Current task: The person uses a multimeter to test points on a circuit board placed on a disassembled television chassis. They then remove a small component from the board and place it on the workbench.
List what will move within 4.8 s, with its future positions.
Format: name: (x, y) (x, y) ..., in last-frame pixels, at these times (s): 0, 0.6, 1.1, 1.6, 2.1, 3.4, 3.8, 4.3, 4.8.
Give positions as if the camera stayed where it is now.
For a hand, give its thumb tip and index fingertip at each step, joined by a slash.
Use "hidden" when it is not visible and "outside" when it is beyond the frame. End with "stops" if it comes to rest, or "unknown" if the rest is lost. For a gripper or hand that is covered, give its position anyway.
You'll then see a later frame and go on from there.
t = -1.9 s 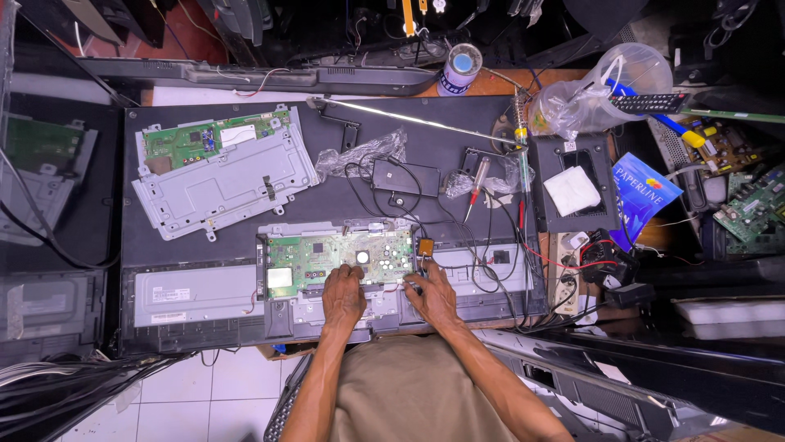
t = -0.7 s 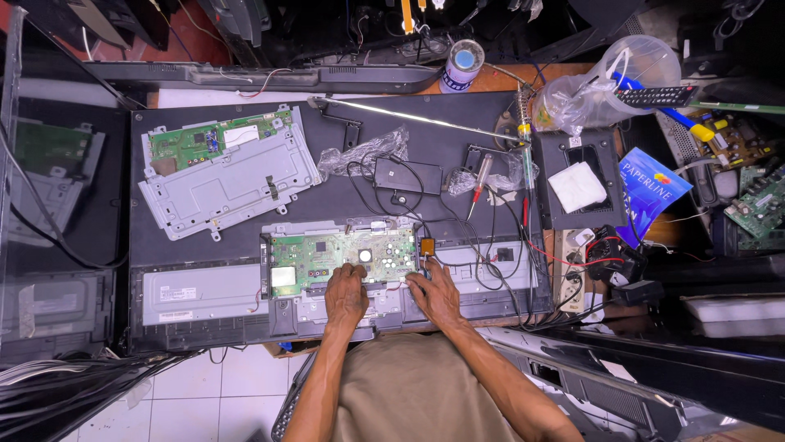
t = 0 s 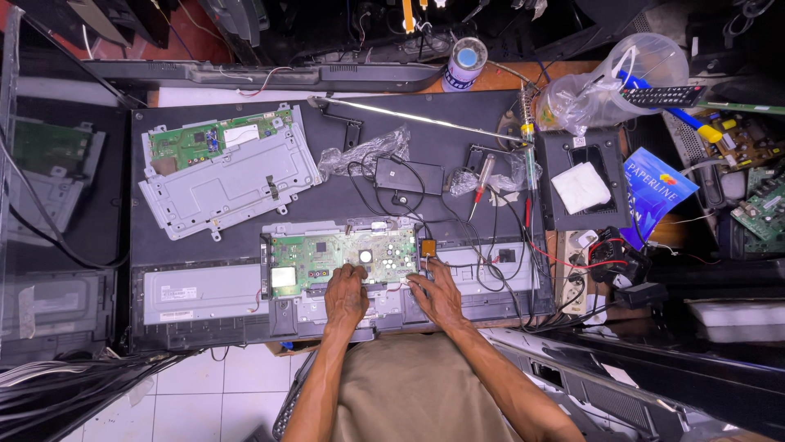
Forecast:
small square black heatsink with copper-colored underside: (429, 248) (429, 248) (429, 248) (429, 248) (429, 248) (418, 267) (412, 278) stops
left hand: (360, 292)/(363, 281) (360, 292)/(363, 281) (359, 292)/(363, 281) (359, 292)/(363, 282) (359, 290)/(363, 282) (386, 295)/(384, 270) (404, 282)/(408, 267) (399, 286)/(398, 271) (403, 292)/(400, 272)
right hand: (412, 283)/(409, 280) (411, 282)/(409, 280) (410, 283)/(409, 280) (408, 282)/(408, 279) (408, 281)/(408, 279) (434, 278)/(427, 268) (427, 279)/(421, 269) (420, 284)/(417, 282) (420, 281)/(418, 287)

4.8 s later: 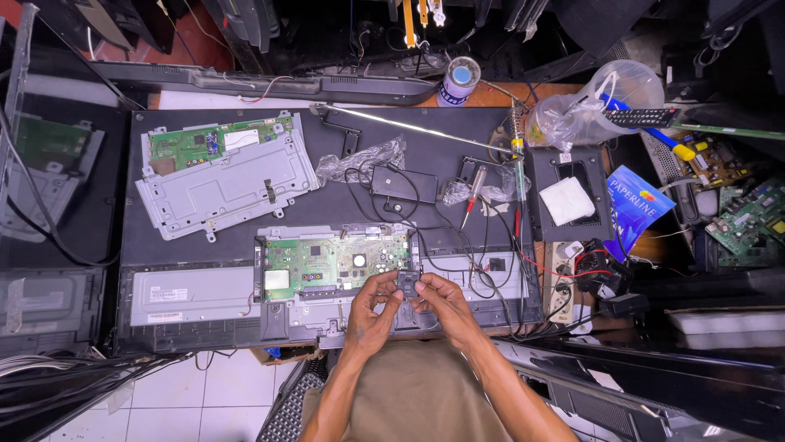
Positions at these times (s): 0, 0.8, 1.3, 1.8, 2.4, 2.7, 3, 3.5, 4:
small square black heatsink with copper-colored underside: (407, 285) (408, 285) (407, 284) (405, 285) (405, 288) (402, 291) (396, 315) (438, 256) (438, 258)
left hand: (400, 292)/(397, 274) (400, 296)/(397, 277) (399, 297)/(397, 276) (397, 295)/(393, 275) (396, 294)/(397, 278) (394, 298)/(395, 285) (389, 303)/(386, 287) (379, 322)/(356, 287) (389, 333)/(354, 288)
right hand: (417, 282)/(414, 288) (417, 284)/(414, 288) (416, 283)/(413, 286) (416, 283)/(411, 285) (414, 288)/(409, 284) (409, 294)/(403, 285) (400, 321)/(383, 289) (434, 261)/(441, 245) (405, 273)/(415, 255)

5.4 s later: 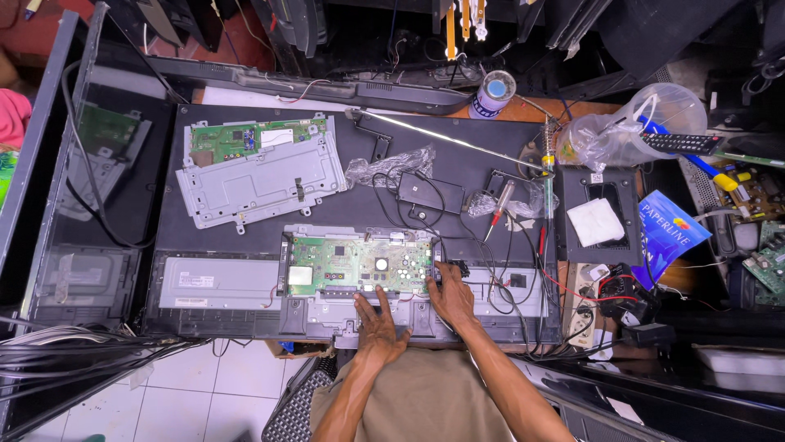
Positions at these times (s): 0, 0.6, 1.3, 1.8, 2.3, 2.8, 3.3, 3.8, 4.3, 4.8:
left hand: (410, 332)/(375, 288) (409, 332)/(375, 288) (316, 317)/(269, 289) (312, 308)/(272, 273) (311, 306)/(270, 272) (311, 306)/(271, 269) (329, 309)/(301, 259) (359, 336)/(358, 285) (373, 353)/(350, 297) (373, 351)/(355, 318)
right hand: (429, 278)/(436, 263) (430, 281)/(435, 265) (371, 324)/(366, 297) (369, 308)/(366, 289) (369, 299)/(368, 290) (369, 296)/(367, 290) (379, 308)/(378, 305) (376, 335)/(374, 328) (377, 333)/(370, 325) (387, 338)/(380, 325)

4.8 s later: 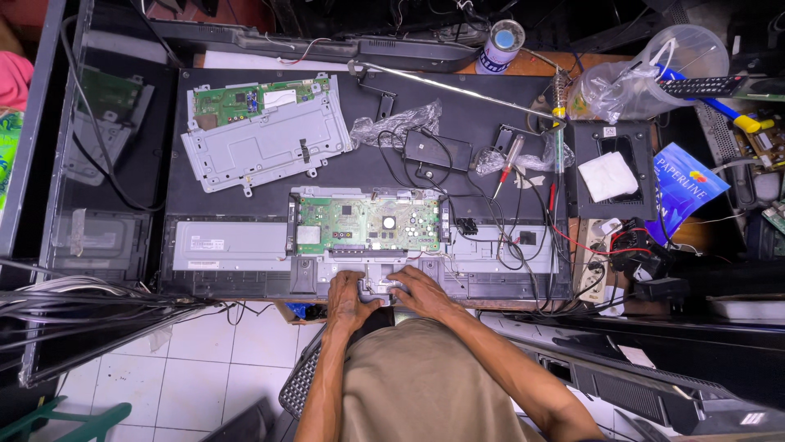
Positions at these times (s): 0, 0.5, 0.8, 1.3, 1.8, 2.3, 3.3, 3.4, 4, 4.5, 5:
left hand: (382, 307)/(364, 276) (386, 304)/(368, 269) (387, 304)/(369, 269) (391, 269)/(377, 253) (371, 207)/(371, 206) (367, 206)/(371, 202) (406, 277)/(386, 241) (406, 277)/(386, 241) unknown
right hand: (395, 292)/(388, 281) (422, 293)/(415, 283) (430, 293)/(423, 287) (426, 293)/(421, 288) (424, 294)/(421, 285) (419, 288)/(418, 283) (420, 287)/(420, 284) (420, 288)/(421, 284) (420, 287)/(422, 277) (425, 280)/(447, 246) (428, 277)/(451, 242)

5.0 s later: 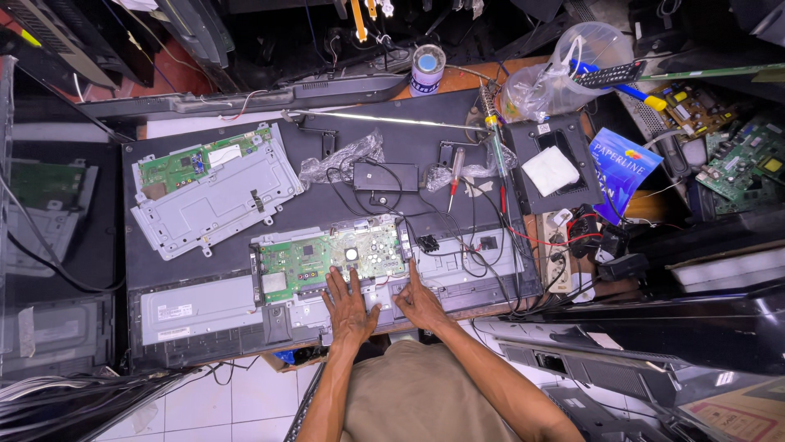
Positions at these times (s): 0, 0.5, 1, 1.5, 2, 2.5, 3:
small square black heatsink with copper-colored underside: (428, 243) (428, 243) (428, 243) (431, 242) (454, 258) (437, 250) (423, 268)
right hand: (395, 301)/(412, 262) (393, 303)/(410, 263) (430, 268)/(429, 251) (427, 254)/(431, 234) (454, 256)/(448, 240) (434, 255)/(452, 226) (425, 281)/(427, 249)

